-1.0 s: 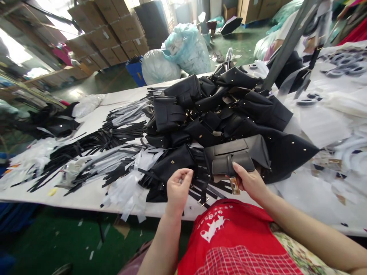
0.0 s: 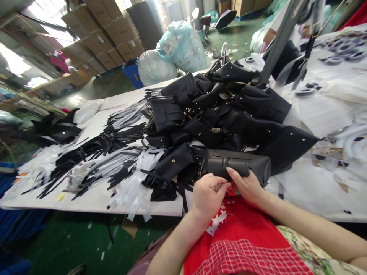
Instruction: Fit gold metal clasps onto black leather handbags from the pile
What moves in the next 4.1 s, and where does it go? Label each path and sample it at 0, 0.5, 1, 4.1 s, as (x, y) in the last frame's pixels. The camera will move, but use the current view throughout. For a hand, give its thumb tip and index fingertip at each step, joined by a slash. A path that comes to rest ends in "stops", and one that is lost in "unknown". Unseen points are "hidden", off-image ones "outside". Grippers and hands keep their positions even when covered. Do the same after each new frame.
black leather handbag with gold clasp: (236, 167) (233, 168) (234, 167) (231, 76)
left hand: (227, 184)/(227, 186) (224, 188)/(224, 192) (222, 182)/(221, 183) unknown
right hand: (227, 170)/(229, 180) (229, 163)/(234, 184) (230, 163)/(234, 184) (228, 178)/(225, 180)

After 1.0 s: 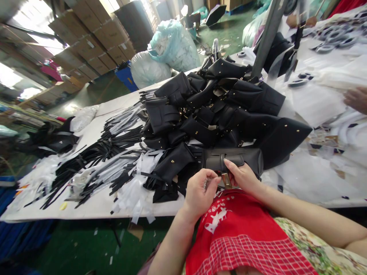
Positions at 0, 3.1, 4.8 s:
black leather handbag with gold clasp: (232, 163) (221, 74) (221, 74)
black leather handbag with gold clasp: (174, 161) (174, 161) (213, 147)
right hand: (225, 160)/(231, 180) (227, 174)/(224, 177) (232, 137)/(227, 144)

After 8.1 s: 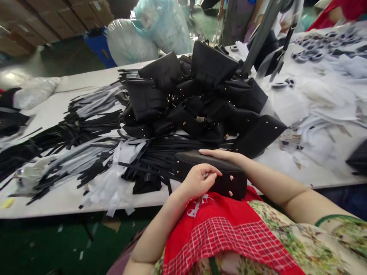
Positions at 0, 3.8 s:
black leather handbag with gold clasp: (212, 174) (202, 179)
left hand: (214, 175)/(221, 176) (161, 177)/(162, 181)

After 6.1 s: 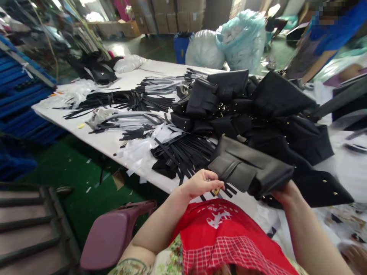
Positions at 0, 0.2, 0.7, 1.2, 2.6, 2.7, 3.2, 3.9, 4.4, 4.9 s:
black leather handbag with gold clasp: (250, 168) (237, 187) (236, 177) (237, 177) (244, 180) (245, 179) (243, 181) (245, 181) (246, 181) (250, 186)
left hand: (223, 183)/(218, 190) (230, 177)/(224, 187) (243, 196)/(236, 204) (240, 195)/(237, 192) (235, 190)/(230, 186) (236, 190)/(230, 187) (251, 229)/(245, 227) (231, 189)/(229, 193) (236, 191)/(236, 195) (229, 186)/(230, 189)
right hand: (268, 169)/(259, 174) (270, 173)/(268, 170) (243, 190)/(233, 180) (243, 192)/(234, 184) (239, 189)/(234, 185) (238, 189)/(233, 185) (240, 189)/(234, 184) (237, 188)/(232, 184) (236, 188)/(231, 185) (235, 189)/(232, 191)

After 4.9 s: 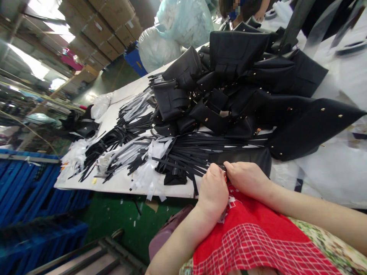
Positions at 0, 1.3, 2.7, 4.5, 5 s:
black leather handbag with gold clasp: (241, 160) (238, 158) (239, 146) hidden (195, 32)
left hand: (219, 172)/(221, 174) (218, 171)/(220, 174) (193, 176)/(198, 180) (192, 179)/(199, 183) (188, 181)/(192, 189)
right hand: (229, 171)/(229, 173) (231, 168)/(230, 169) (248, 128)/(248, 128) unknown

